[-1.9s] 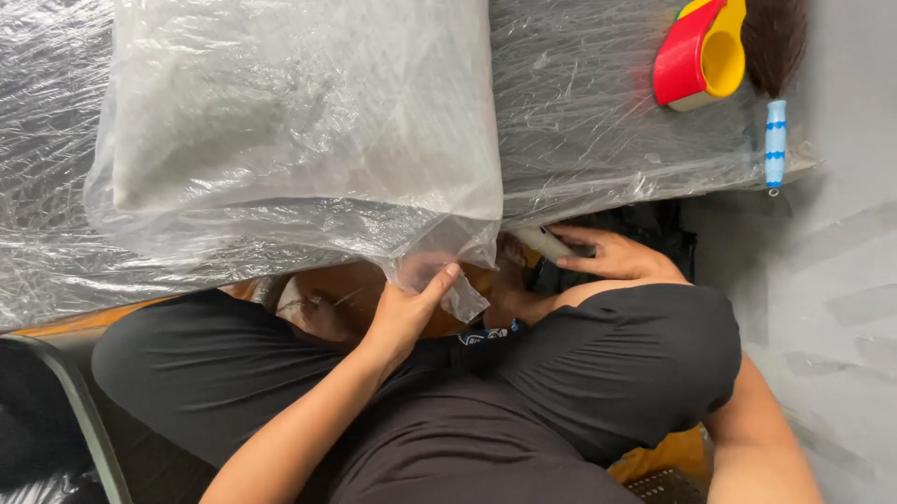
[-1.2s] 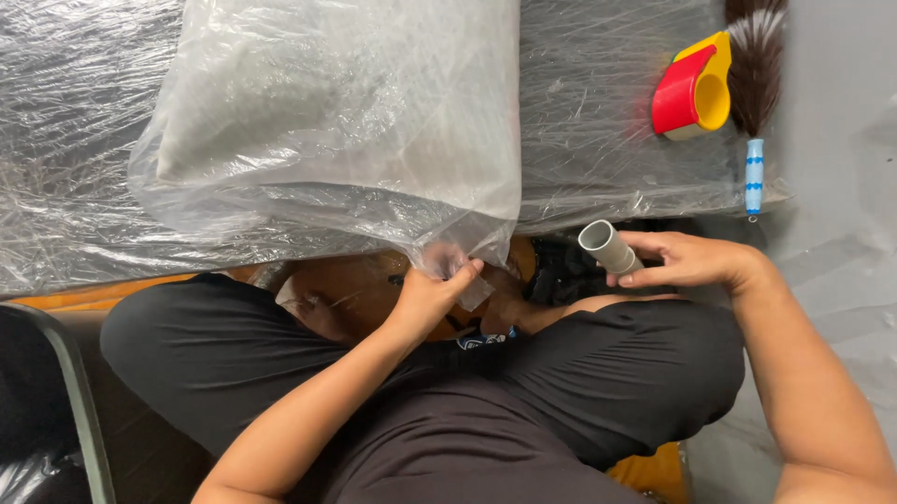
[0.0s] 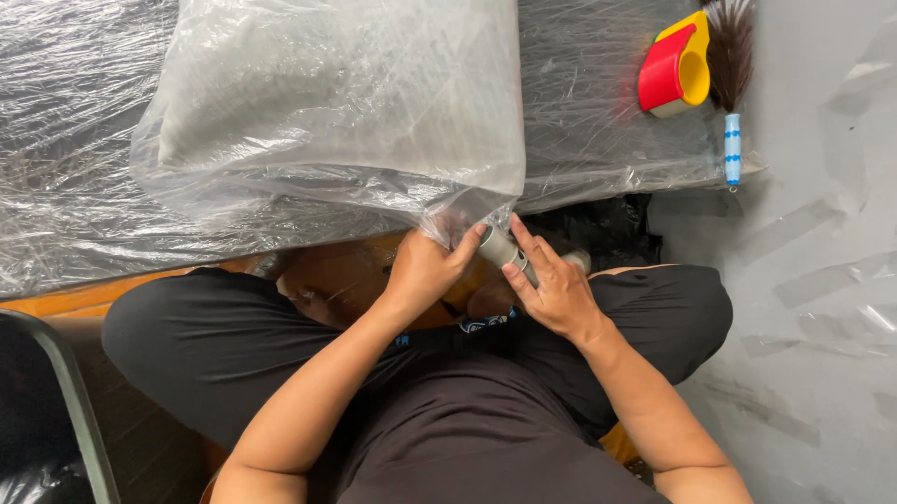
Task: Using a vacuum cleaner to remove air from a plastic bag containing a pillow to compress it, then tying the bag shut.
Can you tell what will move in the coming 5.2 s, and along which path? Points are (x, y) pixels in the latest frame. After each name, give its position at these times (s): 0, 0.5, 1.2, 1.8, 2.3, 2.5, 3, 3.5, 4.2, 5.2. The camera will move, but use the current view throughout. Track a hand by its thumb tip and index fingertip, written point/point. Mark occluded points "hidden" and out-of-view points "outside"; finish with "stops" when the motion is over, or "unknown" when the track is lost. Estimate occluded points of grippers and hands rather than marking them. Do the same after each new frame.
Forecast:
gray vacuum hose nozzle: (505, 253) (507, 247) (514, 242) (515, 240) (513, 239) (512, 233) (509, 239) (510, 238) (513, 242) (515, 246)
left hand: (490, 230)/(466, 241) (479, 227)/(477, 227) (479, 224)/(478, 231) (483, 234)/(480, 227) (477, 230)/(478, 235) (480, 231)/(474, 247) (478, 237)/(477, 257) (479, 238)/(477, 243) (478, 228)/(486, 208) (478, 230)/(487, 216)
right hand: (506, 270)/(509, 220) (508, 263)/(508, 225) (515, 258)/(517, 220) (516, 257)/(523, 215) (517, 254)/(525, 212) (516, 252)/(520, 210) (506, 257)/(514, 220) (510, 253)/(514, 221) stops

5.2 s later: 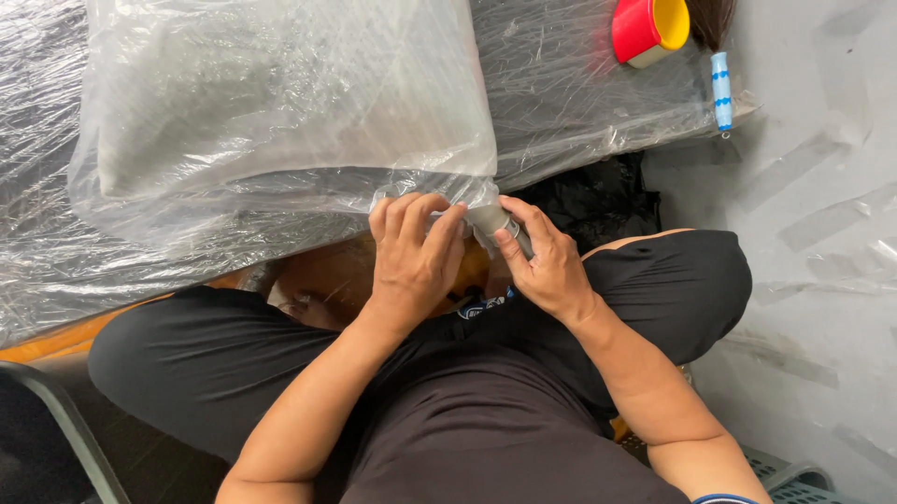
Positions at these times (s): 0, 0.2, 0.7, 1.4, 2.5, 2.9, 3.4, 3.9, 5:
white pillow in clear plastic bag: (292, 73) (291, 68) (289, 67) (287, 71) (289, 75) (285, 76) (287, 79) (288, 72) (293, 52)
left hand: (458, 218)/(465, 203) (473, 258)/(455, 277) (463, 214)/(461, 207) (465, 218)/(475, 229) (467, 211)/(474, 233) (472, 198)/(467, 222) (471, 210)/(466, 221) (472, 197)/(467, 204) (465, 179)/(458, 198)

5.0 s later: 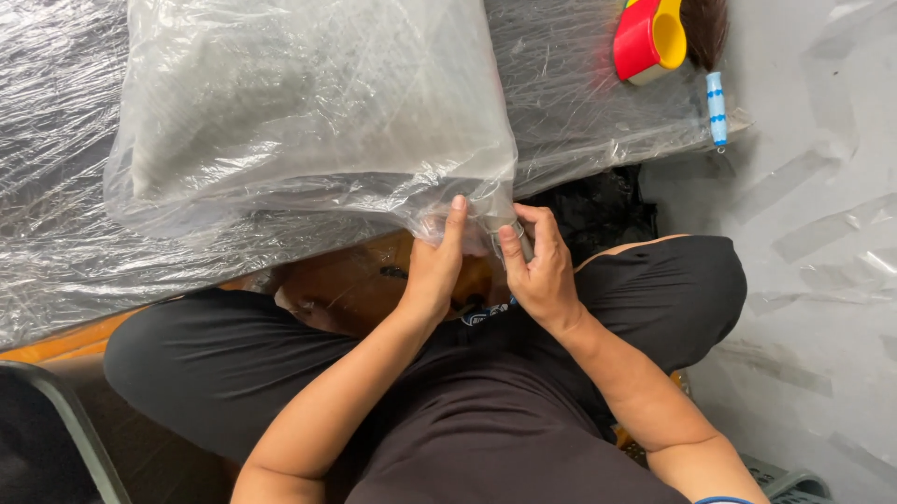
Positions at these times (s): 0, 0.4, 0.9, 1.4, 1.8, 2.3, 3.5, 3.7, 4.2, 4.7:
white pillow in clear plastic bag: (317, 73) (317, 74) (315, 67) (322, 50) (328, 44) (353, 27) (333, 21) (319, 36) (326, 29) (327, 24)
gray vacuum hose nozzle: (507, 228) (506, 225) (501, 227) (497, 227) (496, 228) (498, 224) (489, 218) (483, 224) stops
left hand: (474, 192)/(465, 212) (485, 204)/(461, 211) (476, 213)/(469, 220) (474, 216)/(462, 225) (491, 210)/(467, 200) (517, 241)/(498, 231) (487, 229)/(485, 234) (483, 215)/(489, 222) (473, 219)/(506, 257) (471, 208)/(448, 204)
right hand: (498, 229)/(510, 206) (498, 227)/(511, 197) (493, 226)/(507, 201) (497, 212)/(493, 206) (501, 210)/(490, 205) (503, 202)/(499, 222) (485, 217)/(480, 201) (482, 225)/(480, 209) (488, 173)/(489, 227) (456, 206)/(457, 212)

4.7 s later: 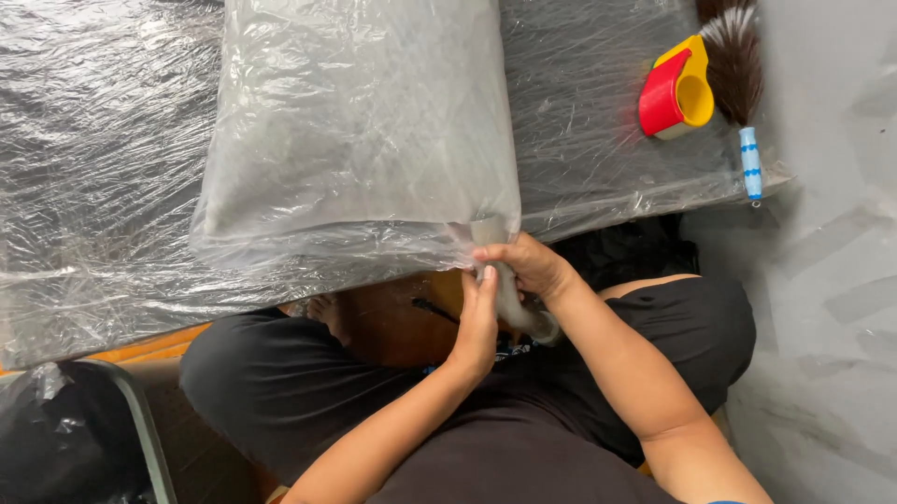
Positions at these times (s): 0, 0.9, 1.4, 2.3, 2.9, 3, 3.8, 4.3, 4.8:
white pillow in clear plastic bag: (364, 95) (375, 39) (372, 30) (350, 48) (352, 47) (357, 41) (357, 126) (361, 118) (379, 131)
gray vacuum hose nozzle: (498, 263) (507, 248) (509, 243) (508, 250) (510, 241) (512, 234) (501, 219) (504, 218) (514, 204)
left hand: (488, 255)/(470, 247) (484, 304)/(463, 287) (296, 125)/(260, 134) (269, 201)/(229, 183) (148, 369)/(145, 350) (149, 405)/(157, 388) outside/(304, 503) outside outside
right hand: (477, 249)/(479, 255) (485, 241)/(486, 245) (483, 221)/(496, 234) (489, 232)/(505, 245) (492, 219)/(498, 223) (495, 208)/(500, 215) (479, 176)/(483, 187) (483, 171)/(478, 183) (496, 162)/(481, 173)

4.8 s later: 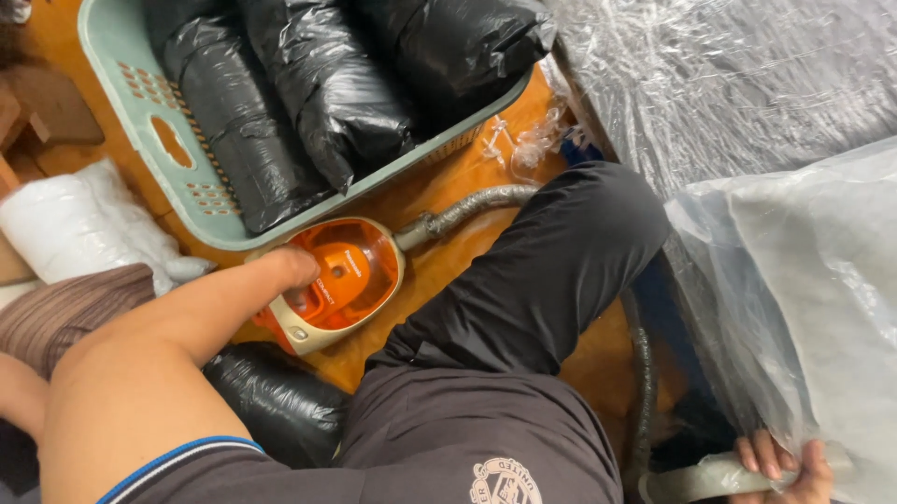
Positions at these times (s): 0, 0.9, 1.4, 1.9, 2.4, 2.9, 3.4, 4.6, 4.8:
white pillow in clear plastic bag: (820, 308) (874, 291) outside outside outside outside outside outside outside
gray vacuum hose nozzle: (771, 468) (766, 462) (742, 463) (753, 479) (752, 488) (760, 468) (760, 467) (740, 466) (743, 467)
left hand: (294, 309)/(294, 283) (295, 334)/(304, 283) unknown
right hand: (824, 447)/(800, 427) (822, 440)/(805, 451) (774, 437)/(759, 460) (770, 446)/(761, 467) (763, 452)/(758, 469) (763, 437)/(758, 444) (761, 435)/(756, 445) (747, 430)/(740, 453) (748, 431)/(740, 455)

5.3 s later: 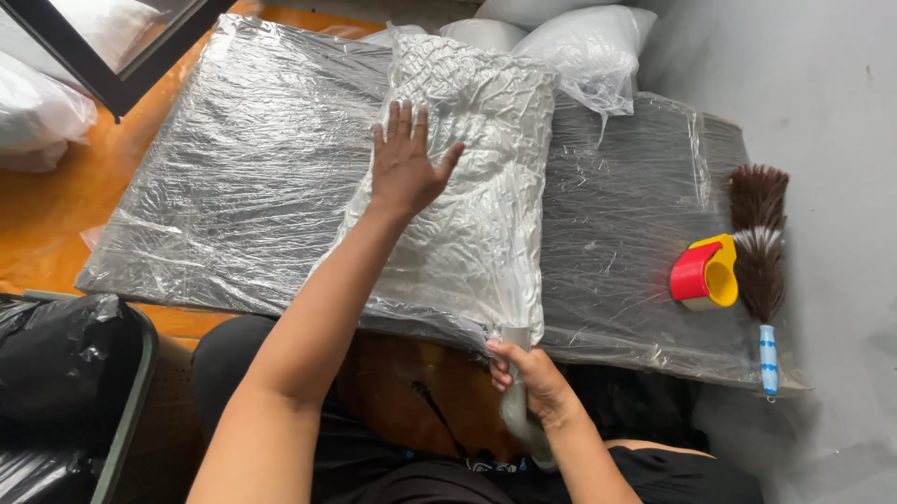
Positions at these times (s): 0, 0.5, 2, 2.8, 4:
gray vacuum hose nozzle: (516, 368) (515, 365) (512, 368) (500, 380) (502, 386)
left hand: (460, 144)/(420, 106) (480, 154)/(440, 109) (478, 150)/(442, 120) (559, 114)/(516, 81) (494, 46)/(474, 53)
right hand: (492, 345)/(503, 359) (493, 343)/(505, 361) (489, 346)/(495, 361) (478, 371)/(474, 357) (479, 377)/(477, 370)

